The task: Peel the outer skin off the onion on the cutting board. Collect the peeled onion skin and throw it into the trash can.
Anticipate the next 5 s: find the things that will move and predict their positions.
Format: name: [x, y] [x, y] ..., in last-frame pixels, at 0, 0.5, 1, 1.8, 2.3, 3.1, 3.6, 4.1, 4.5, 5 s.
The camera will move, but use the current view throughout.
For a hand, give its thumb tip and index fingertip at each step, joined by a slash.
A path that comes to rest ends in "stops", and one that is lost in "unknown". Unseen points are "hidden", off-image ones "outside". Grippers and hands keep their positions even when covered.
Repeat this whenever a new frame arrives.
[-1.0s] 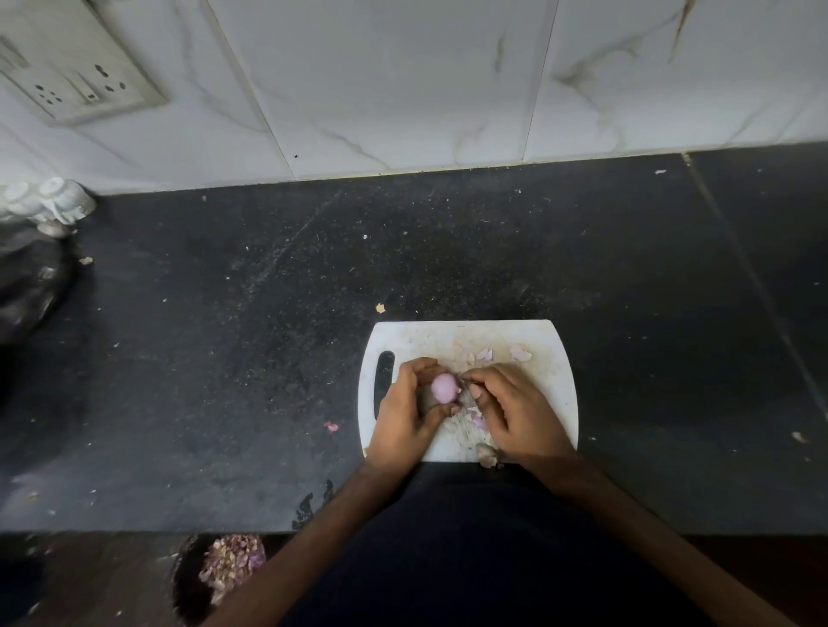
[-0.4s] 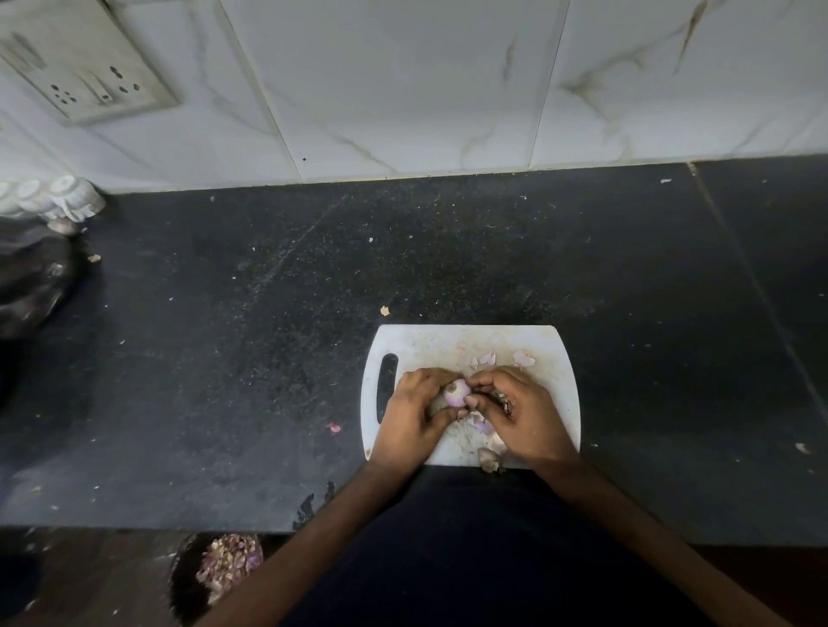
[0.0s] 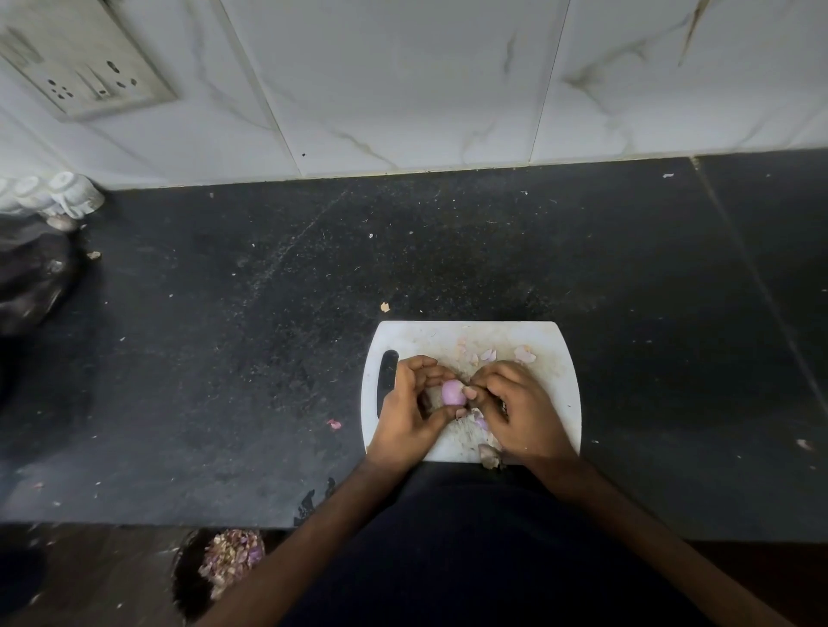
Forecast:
small pink onion: [454, 393] [457, 393] [418, 328] [420, 340] [433, 346] [452, 355] [456, 345] stops
bunch of onion skins: [480, 420] [480, 420] [480, 420] [466, 415] [491, 391] [515, 372] [529, 359] [532, 370] [519, 377] [421, 412]
left hand: [462, 406]/[435, 363] [464, 401]/[443, 370] [426, 337]/[406, 316] [431, 348]/[423, 330] [443, 356]/[440, 340] [453, 367]/[452, 344] [458, 375]/[457, 343] [486, 425]/[505, 403] [467, 414]/[489, 398] [341, 400]/[353, 386]
right hand: [469, 388]/[469, 388] [480, 394]/[473, 383] [494, 358]/[482, 354] [466, 453]/[444, 419] [483, 391]/[481, 385] [471, 431]/[451, 421] [527, 344]/[516, 345] [533, 352]/[517, 354] [521, 358]/[504, 361] [413, 348]/[409, 382]

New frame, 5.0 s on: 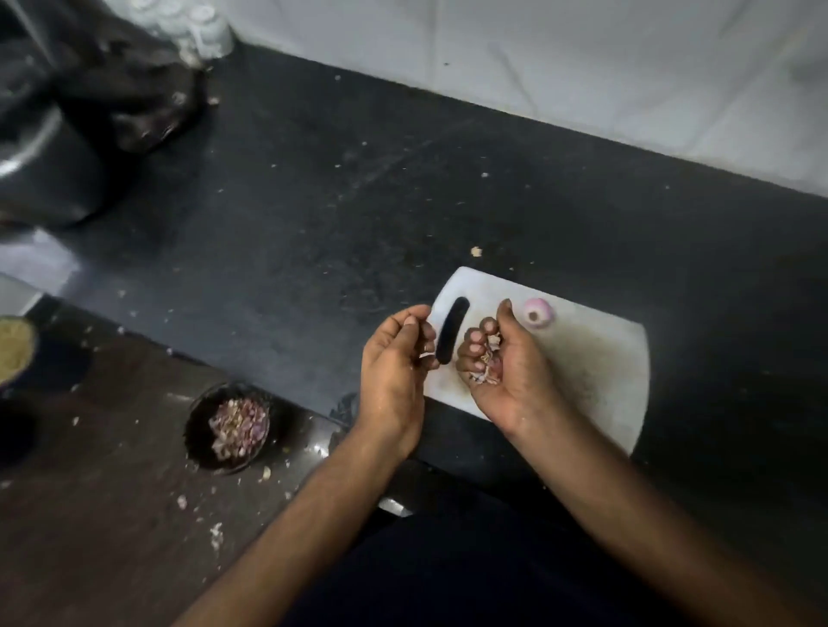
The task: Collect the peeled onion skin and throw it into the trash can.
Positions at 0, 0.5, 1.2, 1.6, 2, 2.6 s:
bunch of onion skins: [488, 362] [212, 291] [58, 368] [66, 421] stops
left hand: [416, 321]/[434, 312] [181, 304]/[152, 284] outside outside/[13, 441] outside/[6, 423] [48, 329]/[47, 319]
right hand: [501, 299]/[490, 329] [198, 264]/[171, 257] [31, 351]/[0, 358] [49, 374]/[61, 394] [52, 396]/[42, 389] [74, 289]/[72, 264]

